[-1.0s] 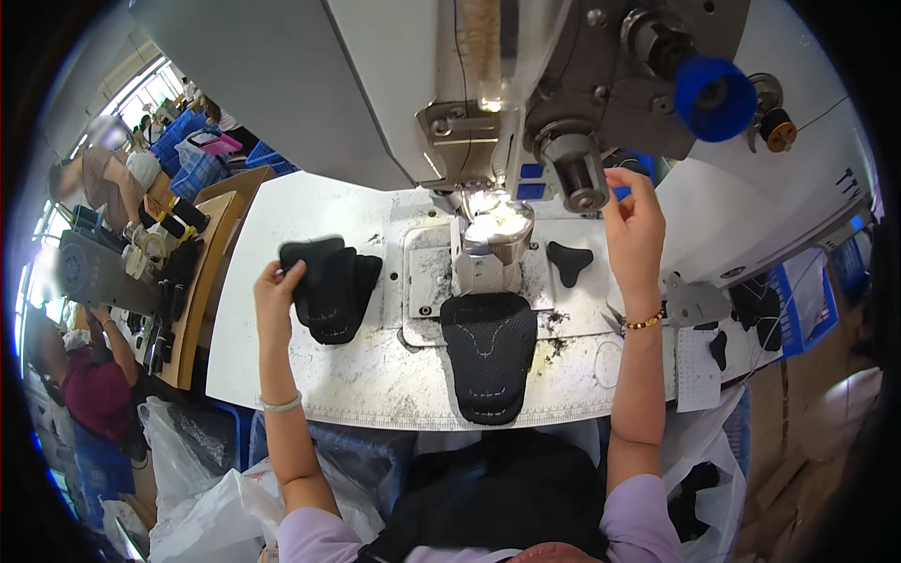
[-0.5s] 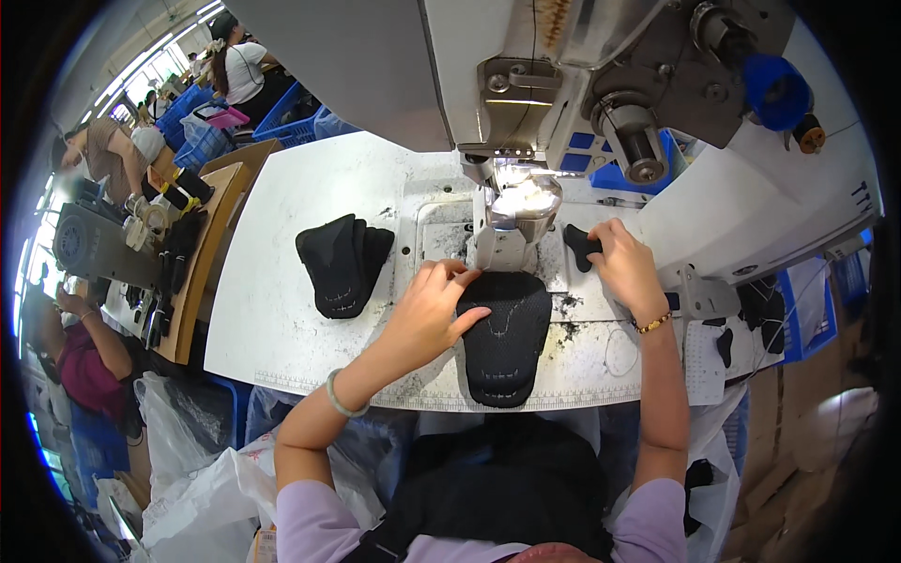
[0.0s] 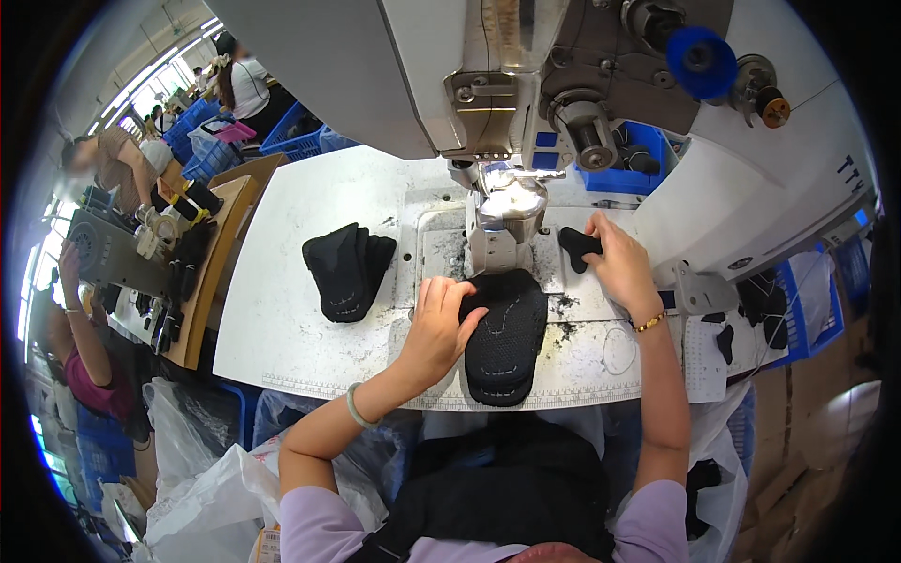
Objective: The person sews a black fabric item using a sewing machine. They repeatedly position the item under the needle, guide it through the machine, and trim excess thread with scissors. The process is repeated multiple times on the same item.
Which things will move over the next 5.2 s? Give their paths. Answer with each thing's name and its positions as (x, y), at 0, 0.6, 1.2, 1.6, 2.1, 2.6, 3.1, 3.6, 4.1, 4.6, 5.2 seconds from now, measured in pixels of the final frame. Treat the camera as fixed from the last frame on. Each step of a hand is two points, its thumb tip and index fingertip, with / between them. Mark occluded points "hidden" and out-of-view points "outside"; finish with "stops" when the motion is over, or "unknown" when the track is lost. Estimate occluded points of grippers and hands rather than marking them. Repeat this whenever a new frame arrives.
black mesh shoe tongue: (504, 329) (497, 300) (493, 301) (494, 300) (470, 252) (476, 242) (484, 232) (486, 239) (476, 231) (479, 232) (480, 219)
small black T-shaped patch: (577, 246) (503, 286) (490, 271) (492, 273) (461, 229) (469, 219) (473, 203) (480, 217) hidden hidden (435, 202)
left hand: (482, 315)/(473, 288) (482, 267)/(490, 249) (490, 270)/(499, 267) (484, 257)/(497, 256) (451, 210)/(465, 209) (453, 200)/(467, 202) (464, 185)/(478, 190) (471, 207)/(477, 208) (462, 201)/(471, 191) (460, 207)/(465, 190) (465, 203)/(474, 204)
right hand: (588, 255)/(592, 235) (526, 285)/(542, 280) (513, 273)/(531, 273) (541, 301)/(514, 309) (493, 276)/(484, 239) (505, 267)/(492, 227) (512, 255)/(505, 221) (529, 259)/(502, 225) (536, 257)/(502, 222) (528, 251)/(508, 231) (515, 256)/(497, 241)

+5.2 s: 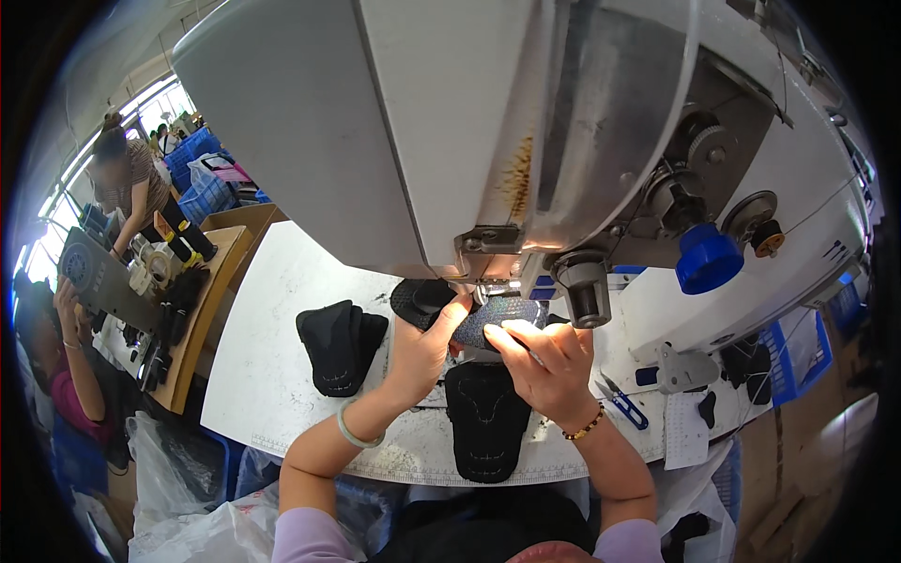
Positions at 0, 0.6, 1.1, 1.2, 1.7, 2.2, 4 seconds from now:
small black T-shaped patch: (432, 300) (438, 319) (443, 325) (445, 326) (469, 337) (478, 334) (489, 315)
left hand: (460, 297)/(469, 298) (465, 306)/(466, 301) (451, 290)/(455, 277) (451, 294)/(456, 281) (464, 315)/(467, 306) (465, 317)/(471, 314) (458, 325)/(475, 312)
right hand: (506, 348)/(489, 336) (536, 330)/(517, 321) (550, 318)/(525, 307) (552, 312)/(527, 301) (539, 300)/(536, 282) (533, 324)/(533, 344) (512, 339)/(499, 328)

